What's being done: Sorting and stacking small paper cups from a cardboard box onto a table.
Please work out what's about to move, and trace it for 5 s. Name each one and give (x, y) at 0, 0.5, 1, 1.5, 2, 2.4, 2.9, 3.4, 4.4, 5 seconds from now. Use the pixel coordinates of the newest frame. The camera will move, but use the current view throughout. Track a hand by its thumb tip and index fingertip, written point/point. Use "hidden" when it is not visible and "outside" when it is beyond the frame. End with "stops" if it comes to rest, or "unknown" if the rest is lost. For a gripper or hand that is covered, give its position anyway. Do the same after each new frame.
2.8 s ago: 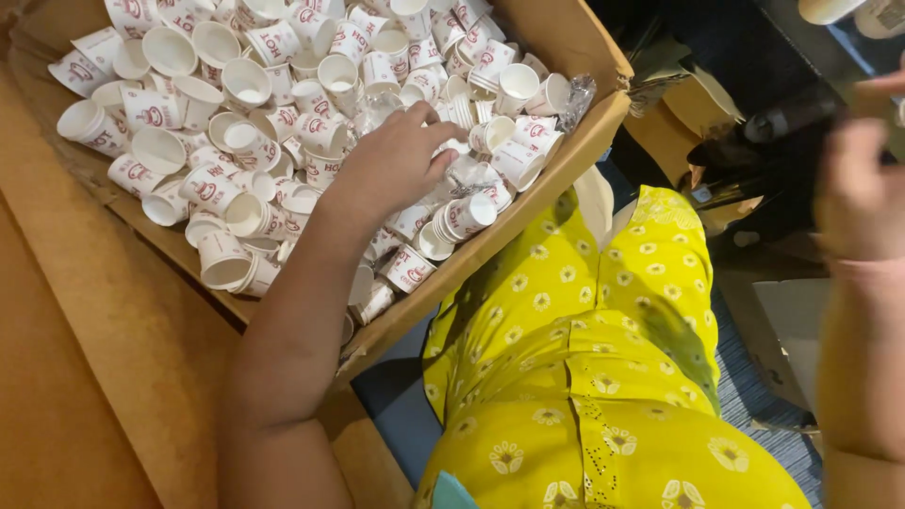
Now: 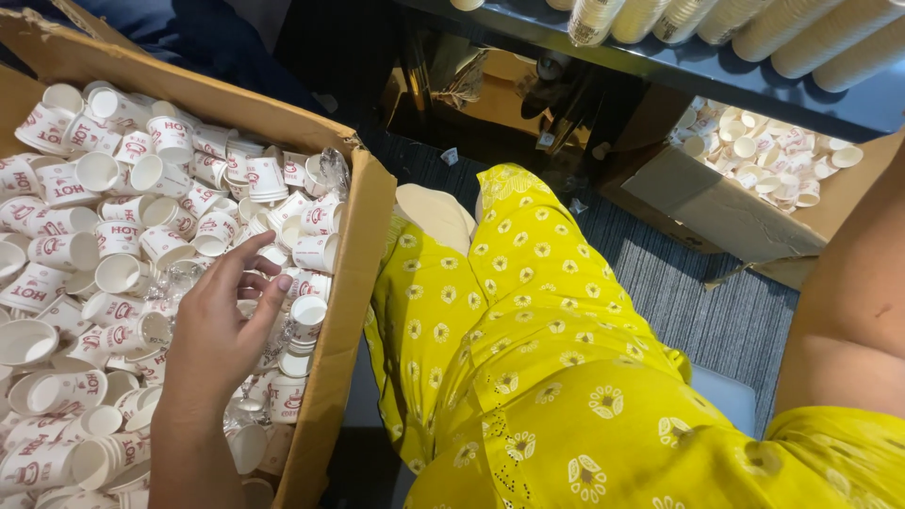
stack of white paper cups: hidden hidden hidden hidden hidden hidden hidden (16, 280) hidden outside
white paper cup with red print: hidden hidden hidden hidden hidden (92, 265) (79, 251) (54, 217) hidden hidden
left hand: (285, 281)/(269, 235) (290, 271)/(274, 225) (233, 260)/(209, 227) (166, 263)/(135, 245) (43, 274)/outside (82, 284)/(80, 289) (50, 284)/(55, 297) (13, 293)/(25, 286) outside outside

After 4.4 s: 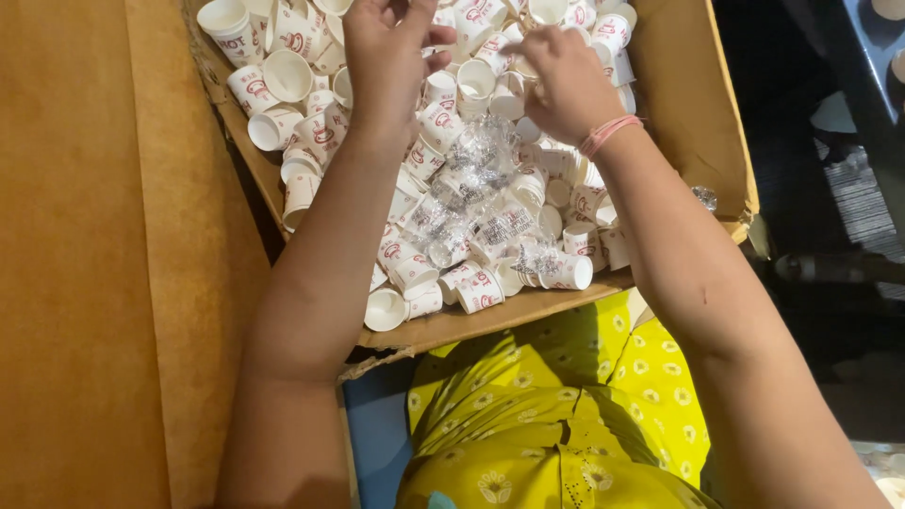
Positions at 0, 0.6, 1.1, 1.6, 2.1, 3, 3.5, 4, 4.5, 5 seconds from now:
stack of white paper cups: hidden outside outside (502, 25) outside (517, 21) (510, 23) (509, 23) outside (501, 31)
white paper cup with red print: hidden hidden (551, 14) (536, 46) hidden hidden hidden hidden hidden hidden
left hand: outside (456, 3)/(457, 9) (457, 0)/(457, 4) (490, 34)/(487, 35) outside (501, 31)/(513, 37) (490, 17)/(498, 30) (493, 21)/(501, 34) outside (504, 43)/(498, 33)
right hand: (537, 96)/(514, 52) (519, 108)/(512, 93) (532, 48)/(546, 29) (511, 80)/(542, 13) (551, 137)/(517, 96) (529, 37)/outside (524, 45)/outside (545, 26)/outside (505, 100)/(489, 93) (524, 70)/(519, 8)

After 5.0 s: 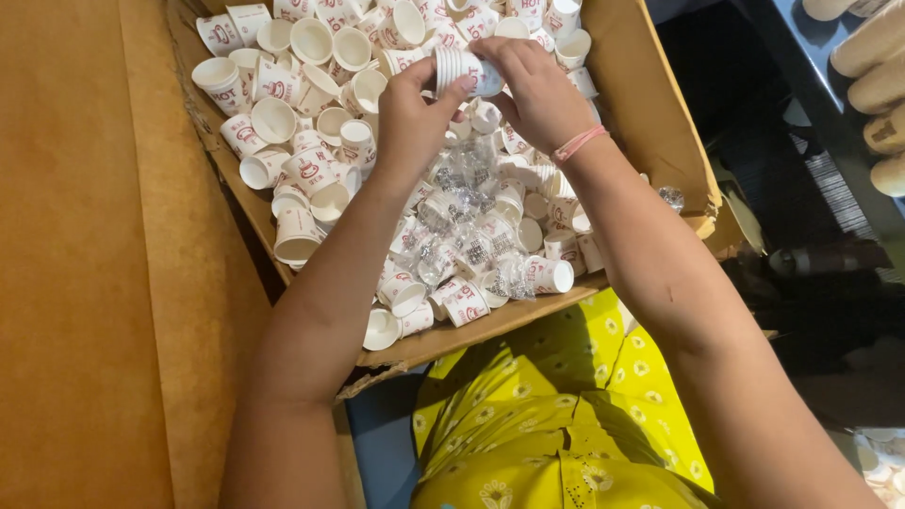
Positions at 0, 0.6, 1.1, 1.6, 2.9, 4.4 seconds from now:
stack of white paper cups: (465, 71) (444, 45) (437, 49) (453, 53) (444, 65) (477, 88)
left hand: (469, 81)/(463, 72) (452, 60)/(445, 59) (439, 55)/(433, 53) (455, 62)/(455, 67) (444, 66)/(439, 67) (471, 82)/(471, 88)
right hand: (491, 103)/(479, 50) (507, 85)/(497, 36) (508, 86)/(518, 38) (479, 85)/(499, 23) (481, 105)/(504, 54) (482, 107)/(481, 66)

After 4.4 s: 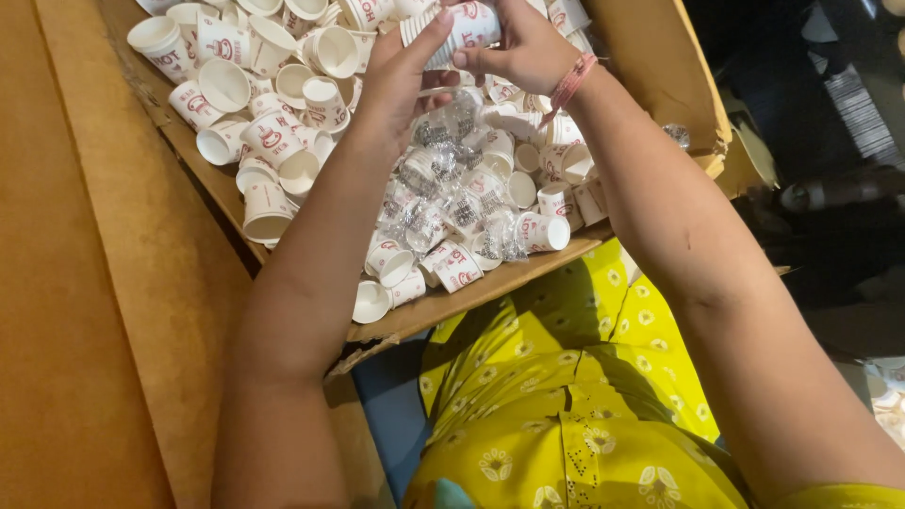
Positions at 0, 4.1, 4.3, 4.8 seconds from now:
stack of white paper cups: (451, 31) (416, 6) stops
white paper cup with red print: (546, 232) (546, 232) (543, 227) (535, 215)
left hand: (444, 24)/(445, 32) (432, 5)/(423, 11) stops
right hand: (459, 54)/(455, 5) (461, 484)/(464, 361) (519, 252)/(515, 201) (528, 232)/(521, 208)

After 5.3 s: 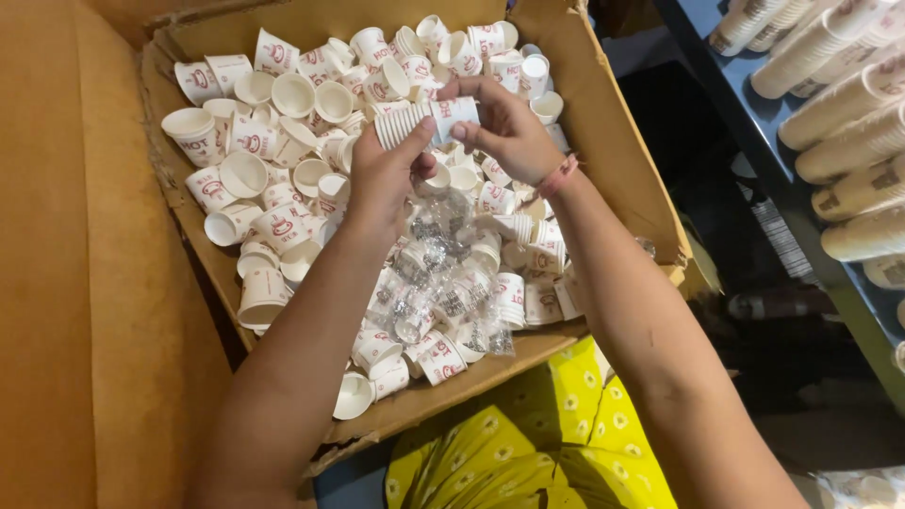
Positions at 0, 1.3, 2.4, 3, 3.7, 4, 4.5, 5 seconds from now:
stack of white paper cups: (421, 124) (423, 103) (437, 112) (436, 114) (464, 124) (442, 112) (407, 95) (403, 92)
left hand: (425, 116)/(419, 111) (440, 108)/(424, 103) (445, 116)/(436, 115) (453, 122)/(439, 116) (467, 129)/(455, 120) (450, 119)/(432, 108) (415, 96)/(392, 88) (390, 91)/(385, 96)
right hand: (452, 125)/(444, 93) (505, 125)/(506, 82) (510, 120)/(509, 86) (508, 122)/(505, 89) (488, 140)/(494, 96) (494, 152)/(502, 57) (510, 162)/(502, 94) (529, 130)/(526, 84)

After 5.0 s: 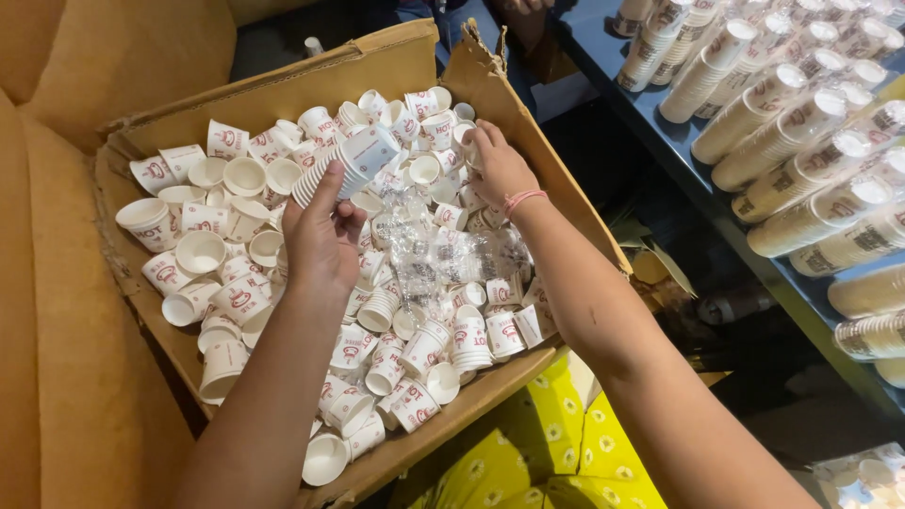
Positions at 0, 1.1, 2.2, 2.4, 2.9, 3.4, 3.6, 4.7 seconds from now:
stack of white paper cups: (346, 167) (379, 177) (452, 171) (441, 154) (449, 132) (394, 198) (388, 218) (396, 222)
few nested paper cups: hidden hidden hidden hidden hidden (304, 186) (340, 205) hidden
left hand: (334, 168)/(331, 172) (330, 177)/(353, 181) (437, 205)/(452, 207) (456, 221)/(458, 230) (293, 233)/(263, 195) (314, 204)/(288, 168) (318, 216)/(323, 185) (344, 231)/(351, 197)
right hand: (476, 178)/(465, 138) (473, 150)/(468, 118) (446, 178)/(462, 124) (439, 188)/(451, 131) (436, 167)/(459, 110) (397, 233)/(392, 164) (403, 248)/(379, 184) (413, 252)/(396, 197)

